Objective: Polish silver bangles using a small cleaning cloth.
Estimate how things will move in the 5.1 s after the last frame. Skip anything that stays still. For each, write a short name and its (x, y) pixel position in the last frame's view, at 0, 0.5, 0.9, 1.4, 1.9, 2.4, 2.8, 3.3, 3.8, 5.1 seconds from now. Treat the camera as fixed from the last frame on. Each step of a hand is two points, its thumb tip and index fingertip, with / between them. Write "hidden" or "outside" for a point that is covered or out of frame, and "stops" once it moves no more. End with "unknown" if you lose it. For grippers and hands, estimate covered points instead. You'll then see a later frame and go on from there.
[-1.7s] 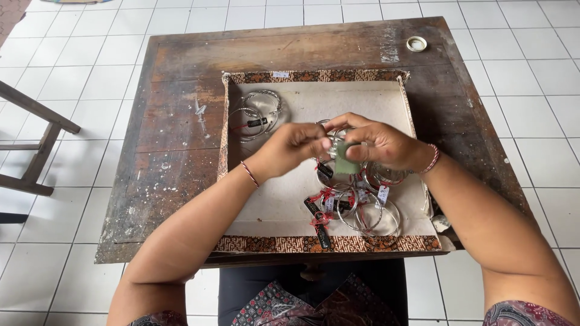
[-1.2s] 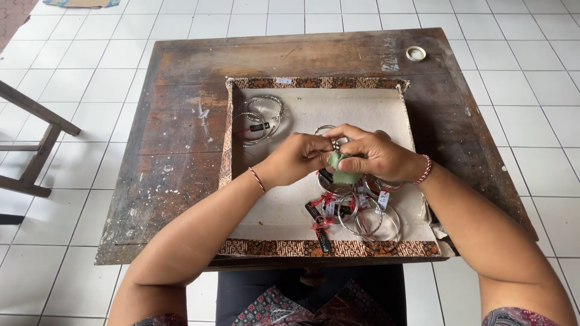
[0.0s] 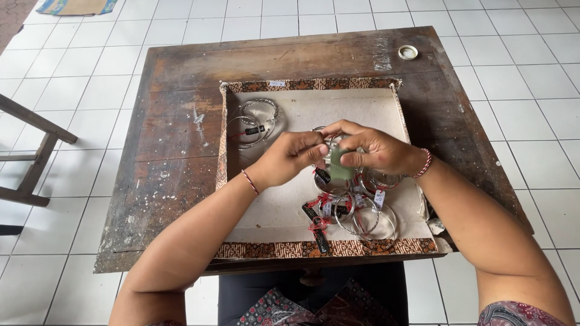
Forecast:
multi-band silver bangle with black tag: (330, 146) (331, 147) (332, 145) (324, 142) (333, 143) (333, 146) (333, 145) (332, 161) (327, 144) (330, 143)
small green polishing cloth: (341, 164) (340, 162) (343, 154) (338, 151) (338, 160) (340, 154) (340, 152) (342, 132) (338, 154) (339, 164)
left hand: (330, 150)/(325, 162) (325, 145)/(324, 159) (323, 139)/(321, 155) (328, 148)/(326, 146) (328, 154)/(325, 157) (323, 143)/(321, 147) (320, 144)/(316, 150) (332, 167)/(323, 168) (325, 145)/(317, 149) (332, 155)/(324, 158)
right hand: (339, 158)/(347, 168) (343, 156)/(347, 164) (345, 155)/(348, 159) (335, 153)/(336, 151) (337, 161)/(342, 164) (341, 158)/(346, 160) (344, 157)/(344, 158) (343, 140)/(344, 131) (340, 150)/(342, 141) (337, 155)/(344, 167)

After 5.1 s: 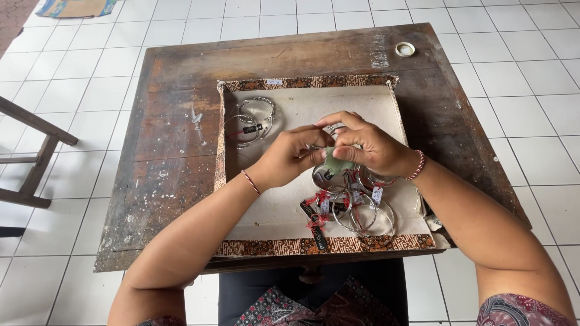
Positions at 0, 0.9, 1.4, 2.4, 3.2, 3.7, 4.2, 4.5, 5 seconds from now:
small green polishing cloth: (337, 161) (337, 162) (339, 157) (340, 155) (337, 144) (338, 148) (338, 147) (339, 145) (331, 146)
left hand: (330, 152)/(323, 156) (330, 150)/(321, 162) (323, 142)/(316, 156) (318, 142)/(310, 151) (321, 137)/(325, 134) (323, 141)/(333, 136) (319, 137)/(325, 128) (325, 145)/(325, 135) (321, 132)/(328, 133)
right hand: (336, 152)/(342, 164) (336, 156)/(342, 163) (340, 153)/(343, 160) (342, 153)/(342, 157) (338, 134)/(343, 148) (342, 139)/(345, 150) (337, 136)/(345, 154) (335, 136)/(336, 148) (331, 144)/(336, 154)

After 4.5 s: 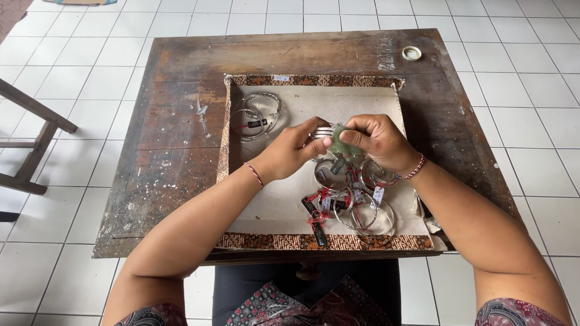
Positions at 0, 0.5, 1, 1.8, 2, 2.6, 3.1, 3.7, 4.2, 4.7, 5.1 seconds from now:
small green polishing cloth: (343, 142) (335, 144) (335, 145) (335, 147) (331, 148) (332, 149) (333, 153) (333, 146) stops
left hand: (330, 142)/(329, 132) (326, 129)/(333, 130) (323, 126)/(332, 129) (328, 127)/(334, 126) (316, 116)/(330, 119) (330, 132)/(335, 124) (332, 133)/(339, 128) (325, 124)/(337, 124) (321, 122)/(332, 120) (321, 122)/(332, 121) (318, 118)/(330, 113)
right hand: (340, 134)/(341, 145) (336, 141)/(340, 152) (336, 143)/(339, 151) (336, 147)/(336, 154) (333, 152)/(331, 154) (333, 152)/(334, 154) (333, 151)/(339, 157) (334, 148)/(342, 156) stops

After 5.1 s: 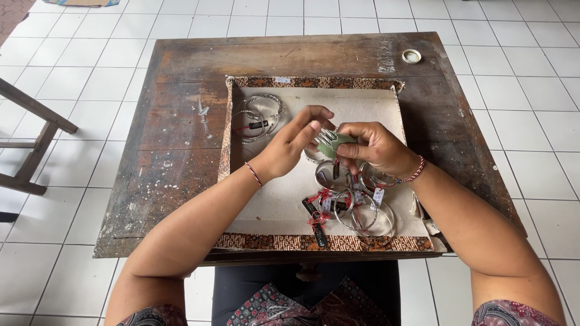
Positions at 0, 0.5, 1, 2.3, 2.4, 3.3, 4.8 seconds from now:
small green polishing cloth: (333, 146) (333, 149) (333, 152) (335, 158) (333, 158) (337, 153) (325, 146)
left hand: (318, 121)/(331, 116) (320, 122)/(337, 120) (327, 129)/(341, 117) (335, 145)/(345, 122) (334, 142)/(347, 121) (327, 132)/(337, 123) (319, 122)/(323, 117)
right hand: (336, 149)/(339, 157) (331, 149)/(337, 154) (334, 158)/(339, 159) (331, 162)/(340, 165) (333, 155)/(342, 164) (334, 153)/(342, 158) (334, 150)/(330, 145)

